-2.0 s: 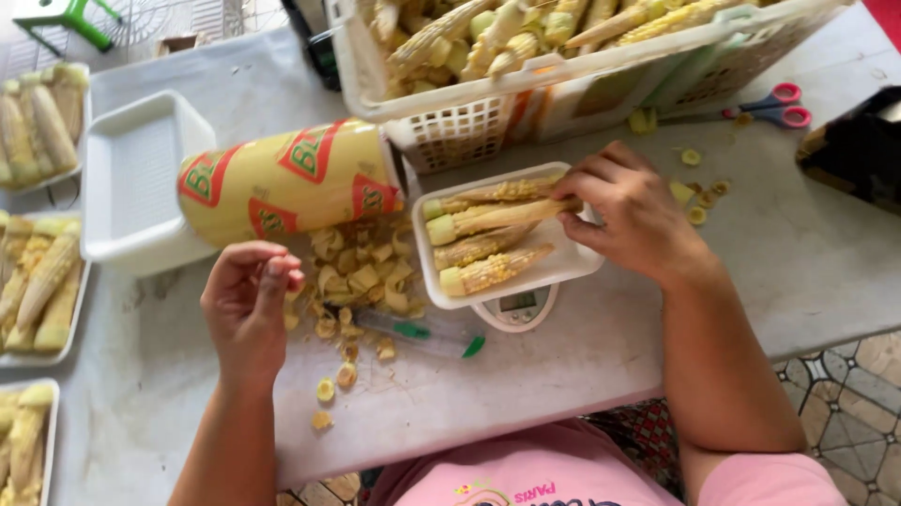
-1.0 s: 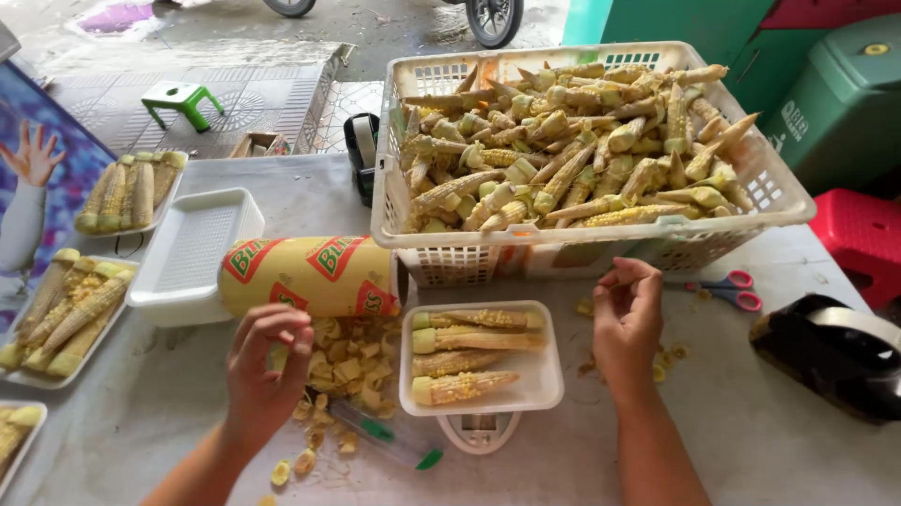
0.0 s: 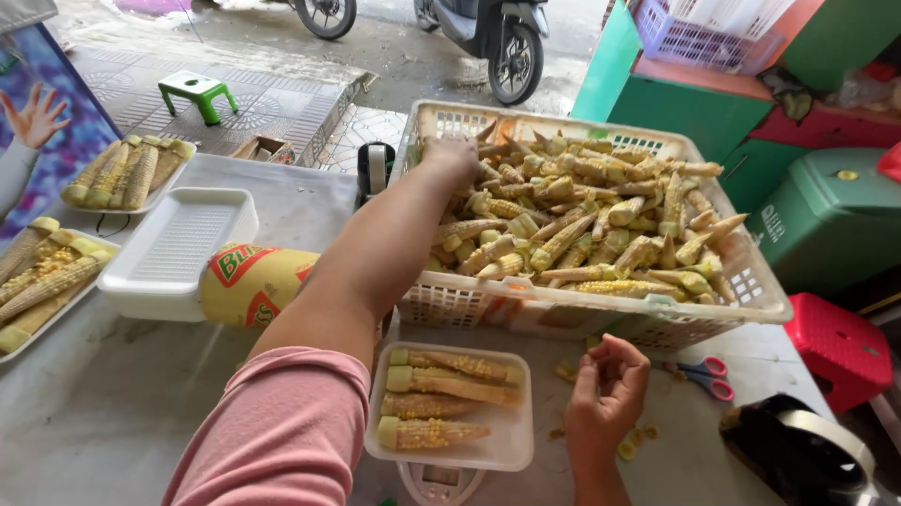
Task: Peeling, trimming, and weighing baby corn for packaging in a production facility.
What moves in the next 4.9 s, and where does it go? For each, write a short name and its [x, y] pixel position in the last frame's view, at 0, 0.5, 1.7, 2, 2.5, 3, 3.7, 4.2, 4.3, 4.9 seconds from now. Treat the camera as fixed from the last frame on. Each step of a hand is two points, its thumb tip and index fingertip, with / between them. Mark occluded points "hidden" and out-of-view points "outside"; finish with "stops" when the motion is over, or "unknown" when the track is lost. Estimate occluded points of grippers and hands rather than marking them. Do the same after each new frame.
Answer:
small baby corn cob: hidden hidden [544, 253] [545, 159] [517, 149] [508, 161] [506, 104] [323, 268] [296, 327] [264, 382]
left hand: [468, 176]/[470, 148] [559, 175]/[559, 159] [524, 255]/[532, 240] [525, 173]/[527, 159] [523, 146]/[516, 128] [503, 149]/[523, 116] [490, 106]/[498, 72] [304, 276]/[291, 228] [279, 328]/[270, 286] [274, 416]/[276, 357]
right hand: [592, 359]/[604, 343] [593, 364]/[608, 348] [582, 368]/[596, 351] [583, 369]/[597, 351] [584, 369]/[598, 351] [581, 368]/[597, 351] [593, 356]/[604, 341] [612, 354]/[627, 341] [613, 365]/[632, 351] [270, 400]/[286, 367]

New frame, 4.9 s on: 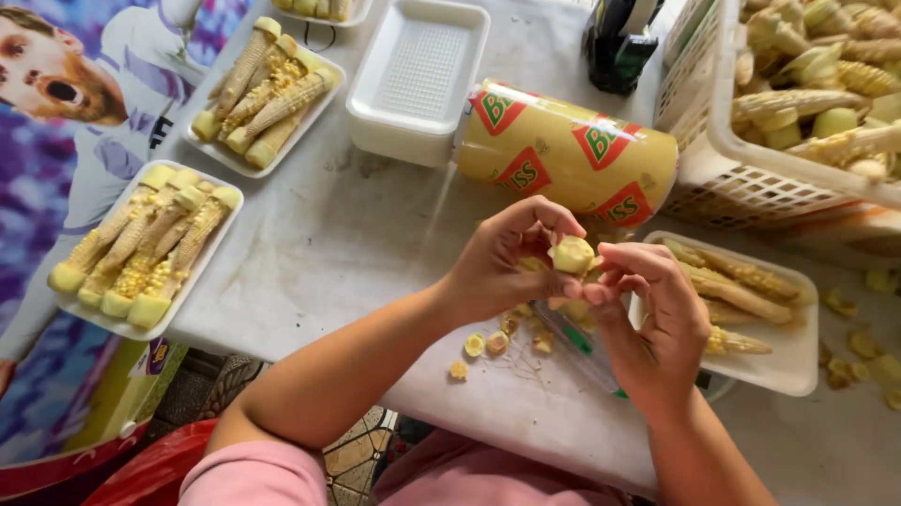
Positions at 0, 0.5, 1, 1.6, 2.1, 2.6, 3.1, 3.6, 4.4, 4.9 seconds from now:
small baby corn cob: [572, 259] [582, 280] [589, 273] [586, 289] [578, 264] [586, 258] [545, 225] [528, 193] [562, 229] [579, 252]
clear and green utility knife: [579, 342] [579, 342] [579, 342] [579, 342] [579, 342] [579, 342] [553, 317] [572, 304] [610, 279] [597, 297]
left hand: [586, 297]/[579, 232] [596, 316]/[592, 257] [590, 306]/[594, 231] [597, 312]/[613, 253] [592, 292]/[597, 218] [589, 281]/[598, 217] [521, 196]/[555, 169] [534, 207]/[547, 182] [564, 236]/[581, 215] [574, 264]/[592, 240]
right hand: [586, 280]/[602, 247] [619, 276]/[617, 278] [620, 287]/[618, 261] [643, 272]/[631, 272] [650, 258]/[654, 252] [639, 260]/[616, 257] [569, 322]/[574, 289] [571, 336]/[576, 274] [609, 296]/[611, 249] [597, 303]/[602, 235]

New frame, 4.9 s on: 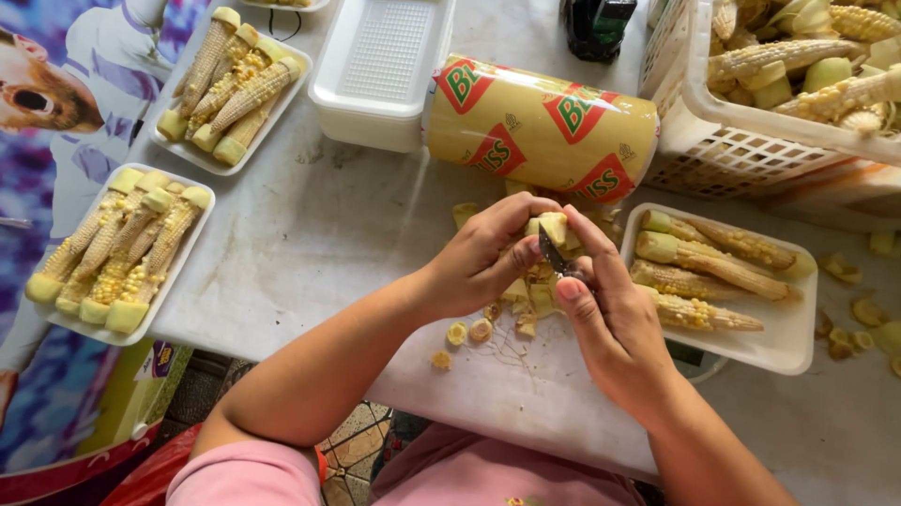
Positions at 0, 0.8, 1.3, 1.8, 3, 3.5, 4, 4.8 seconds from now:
small baby corn cob: [546, 231] [538, 235] [537, 235] [538, 232] [542, 234] [542, 241] [551, 246] [546, 259]
clear and green utility knife: [572, 277] [567, 276] [568, 272] [570, 275] [581, 277] [582, 277] [584, 271] [587, 261]
left hand: [539, 243]/[561, 217] [544, 247]/[555, 209] [543, 247]/[556, 210] [538, 237]/[559, 210] [538, 234]/[568, 216] [543, 241]/[571, 227] [546, 243]/[576, 233] [545, 255]/[569, 249]
right hand: [566, 283]/[572, 212] [568, 280]/[562, 217] [567, 279]/[562, 220] [565, 279]/[558, 215] [563, 274]/[555, 206] [562, 269]/[549, 211] [565, 264]/[552, 218] [578, 263]/[573, 221]

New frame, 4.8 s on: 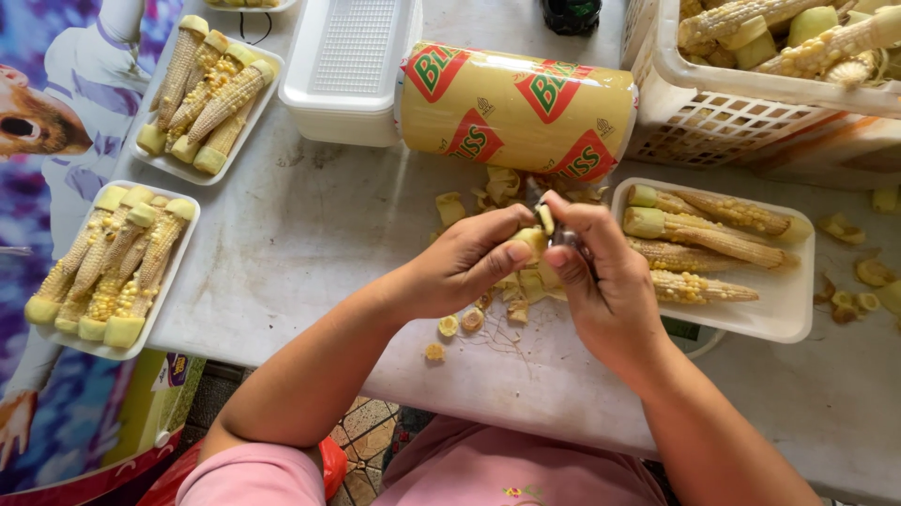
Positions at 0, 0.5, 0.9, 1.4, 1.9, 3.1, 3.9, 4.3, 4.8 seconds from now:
small baby corn cob: [525, 245] [450, 184] [498, 249] [546, 220] [560, 208] [822, 211] [747, 270] [739, 273] [734, 272]
clear and green utility knife: [567, 243] [522, 310] [530, 305] stops
left hand: [523, 240]/[548, 233] [406, 136]/[482, 137] [506, 217]/[555, 213] [452, 176]/[539, 180] [511, 247]/[502, 186] [487, 197]/[477, 178] [509, 214]/[512, 180] stops
right hand: [558, 246]/[551, 204] [507, 282]/[536, 200] [560, 240]/[569, 204] [610, 218]/[602, 199] [628, 209]/[612, 193] outside [806, 271]/[805, 258] [782, 283]/[799, 263] [768, 285]/[784, 266]

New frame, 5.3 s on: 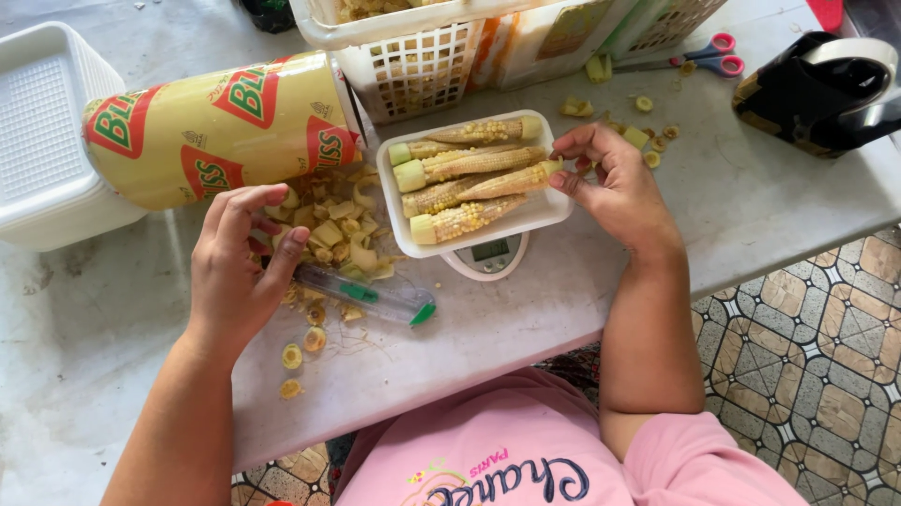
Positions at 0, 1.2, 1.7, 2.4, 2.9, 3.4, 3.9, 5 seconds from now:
tapered baby corn cob: hidden hidden hidden hidden hidden hidden outside [240, 205]
left hand: [300, 226]/[278, 189] [305, 230]/[284, 194] [313, 240]/[292, 204] [310, 234]/[308, 215] [301, 237]/[300, 222] [300, 240]/[307, 223] [283, 234]/[291, 224] [189, 198]/[205, 181]
right hand: [546, 178]/[553, 147] [545, 172]/[549, 156] [637, 54]/[645, 31] outside outside outside outside [306, 205]/[296, 175]

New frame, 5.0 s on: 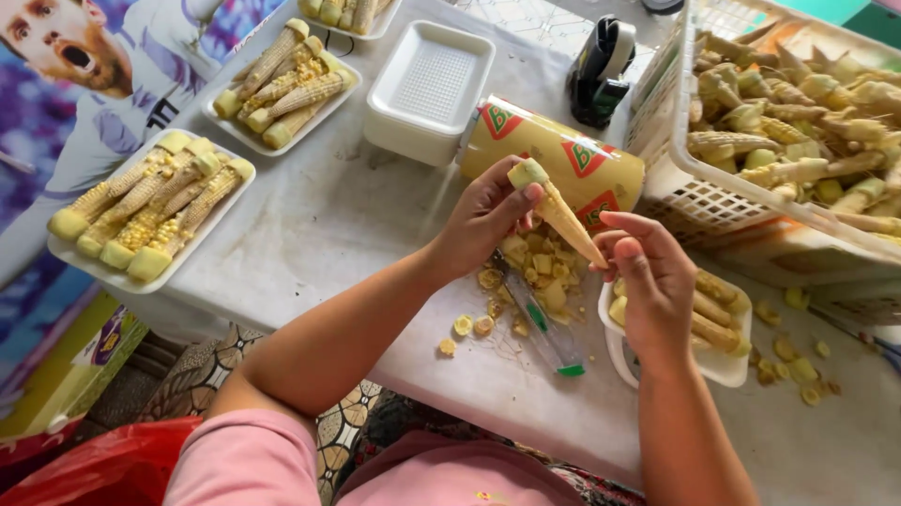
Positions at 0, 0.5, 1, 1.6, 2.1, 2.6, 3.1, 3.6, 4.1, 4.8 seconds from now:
tapered baby corn cob: [558, 211] [574, 229] [548, 212] [544, 209] [541, 210] [546, 212] [544, 228] [542, 226] [572, 271] [578, 273]
left hand: [539, 186]/[546, 183] [553, 213]/[558, 203] [518, 189]/[531, 182] [513, 185]/[527, 178] [507, 185]/[524, 180] [513, 193]/[530, 180] [517, 205]/[536, 188] [529, 217]/[539, 195] [575, 312]/[565, 260] [583, 307]/[569, 261]
right hand: [619, 242]/[603, 219] [633, 250]/[621, 261] [583, 262]/[588, 255] [599, 255]/[600, 251] [593, 261]/[592, 257] [579, 268]/[585, 246] [575, 273]/[565, 264] [592, 262]/[580, 292] [604, 264]/[599, 258] [608, 264]/[610, 274]

